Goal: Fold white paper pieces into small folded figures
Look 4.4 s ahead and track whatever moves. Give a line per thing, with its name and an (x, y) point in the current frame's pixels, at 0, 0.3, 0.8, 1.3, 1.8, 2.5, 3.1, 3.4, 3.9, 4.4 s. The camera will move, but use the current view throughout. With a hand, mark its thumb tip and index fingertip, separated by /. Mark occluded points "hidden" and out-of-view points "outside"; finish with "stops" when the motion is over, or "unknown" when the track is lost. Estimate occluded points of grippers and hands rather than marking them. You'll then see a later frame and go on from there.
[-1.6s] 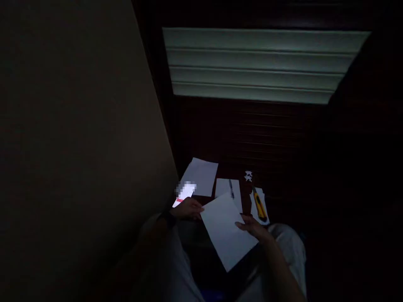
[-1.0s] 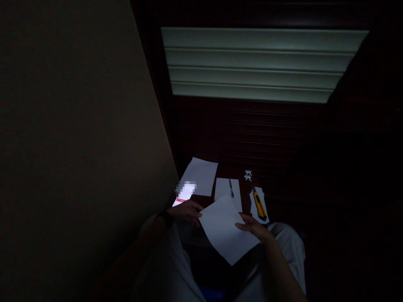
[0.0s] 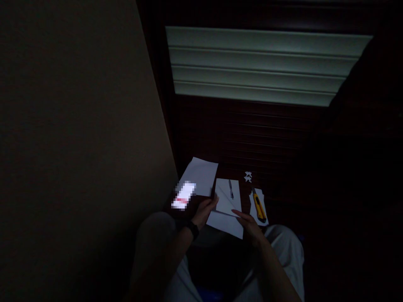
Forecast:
left hand: (217, 200)/(219, 204) (218, 200)/(219, 204) (215, 203)/(213, 199) (220, 201)/(221, 198) (216, 209)/(216, 203) (218, 211)/(218, 206) stops
right hand: (238, 218)/(234, 211) (237, 218)/(233, 210) (235, 225)/(232, 207) (223, 207)/(235, 189) (227, 206)/(229, 196) (229, 208)/(230, 201) (233, 205)/(232, 202) (232, 205)/(232, 202) (231, 207)/(233, 199) (236, 204)/(239, 196)

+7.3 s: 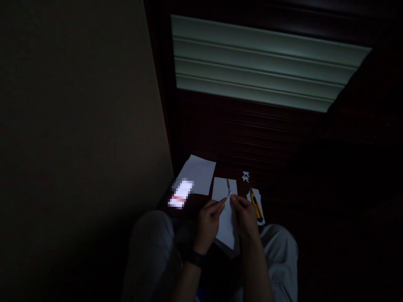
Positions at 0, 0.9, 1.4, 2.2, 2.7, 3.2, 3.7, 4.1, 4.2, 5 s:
left hand: (225, 206)/(227, 197) (225, 203)/(226, 193) (222, 203)/(223, 195) (219, 201)/(220, 194) (220, 203)/(222, 193) (225, 205)/(229, 196) stops
right hand: (233, 198)/(231, 195) (231, 191)/(229, 190) (231, 194)/(228, 190) (233, 210)/(230, 198) (233, 207)/(231, 198) (235, 195)/(231, 198) (234, 192)/(232, 194) (234, 190)/(233, 192) (233, 190)/(233, 192) (231, 188)/(232, 190)

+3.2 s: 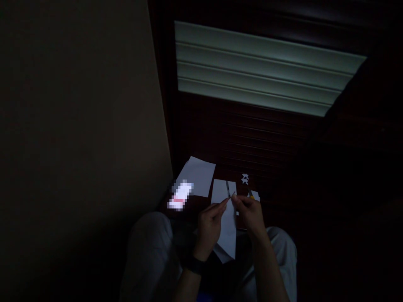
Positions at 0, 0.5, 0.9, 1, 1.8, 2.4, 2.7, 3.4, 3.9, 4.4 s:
left hand: (225, 208)/(230, 199) (225, 207)/(230, 198) (225, 208)/(230, 198) (224, 208)/(229, 198) (223, 208)/(228, 198) (221, 208)/(225, 198) (221, 207)/(226, 198) (221, 205)/(223, 198) stops
right hand: (235, 198)/(231, 201) (234, 195)/(232, 197) (234, 193)/(233, 195) (234, 193)/(233, 195) (231, 191)/(232, 193) (231, 190)/(231, 191) (231, 189)/(231, 191) (232, 183)/(230, 187) (229, 187)/(227, 189) (229, 193)/(227, 198)

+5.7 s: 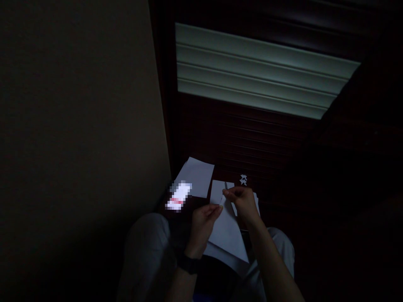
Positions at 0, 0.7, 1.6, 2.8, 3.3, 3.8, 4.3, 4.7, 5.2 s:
white paper sheet: (226, 233) (225, 233) (227, 234) (227, 251) (228, 253) (228, 253) (227, 249) stops
left hand: (222, 208)/(223, 206) (221, 206)/(221, 204) (220, 208)/(222, 211) (218, 207)/(221, 209) (210, 204)/(215, 203) (213, 203)/(215, 207) (218, 205)/(219, 207) (216, 203)/(219, 205) (222, 209)/(222, 216)
right hand: (226, 190)/(225, 195) (226, 192)/(225, 198) (228, 196)/(230, 208) (222, 216)/(232, 226) (222, 220)/(232, 232) (221, 221)/(231, 234) (223, 215)/(231, 226) stops

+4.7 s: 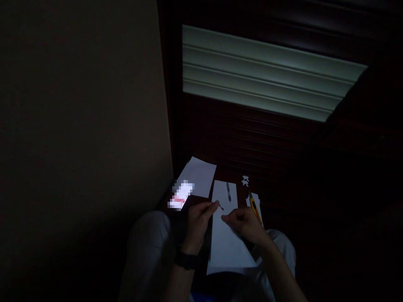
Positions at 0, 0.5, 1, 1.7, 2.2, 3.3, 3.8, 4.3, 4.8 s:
white paper sheet: (227, 247) (227, 249) (226, 248) (231, 254) (228, 248) (231, 253) (230, 251) (227, 243) (230, 239)
left hand: (218, 203)/(221, 206) (225, 210)/(224, 217) (223, 208)/(225, 212) (207, 203)/(204, 194) (226, 210)/(226, 216) (220, 206)/(221, 209) (207, 200)/(210, 199) (223, 210)/(221, 221) (226, 211)/(228, 220)
right hand: (225, 216)/(232, 228) (226, 218)/(232, 230) (226, 220)/(232, 230) (227, 227)/(234, 239) (228, 220)/(233, 231) (229, 224)/(234, 234) (230, 221)/(236, 232) (230, 217)/(235, 228) (234, 210)/(238, 221)

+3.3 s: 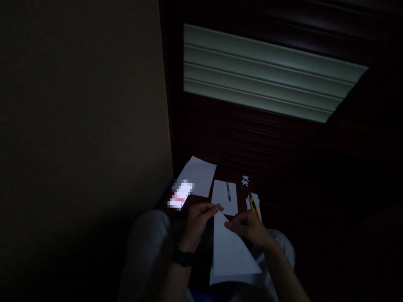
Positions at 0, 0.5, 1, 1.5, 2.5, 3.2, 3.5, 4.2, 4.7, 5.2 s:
white paper sheet: (230, 253) (229, 251) (227, 243) (229, 239) (228, 242) (225, 245) (225, 244) (221, 248) (219, 252) (219, 252)
left hand: (220, 206)/(221, 209) (207, 199)/(210, 199) (223, 209)/(221, 221) (226, 211)/(228, 219) (222, 208)/(226, 215) (222, 206)/(230, 205) (221, 207)/(231, 207) (215, 203)/(228, 207) (216, 204)/(227, 208) (213, 203)/(224, 206)
right hand: (228, 224)/(234, 234) (230, 221)/(236, 232) (230, 217)/(235, 228) (233, 210)/(237, 221) (232, 216)/(236, 226) (229, 222)/(232, 232) (229, 221)/(231, 230) (230, 226)/(234, 236) (233, 235)/(238, 245) (238, 239)/(244, 250)

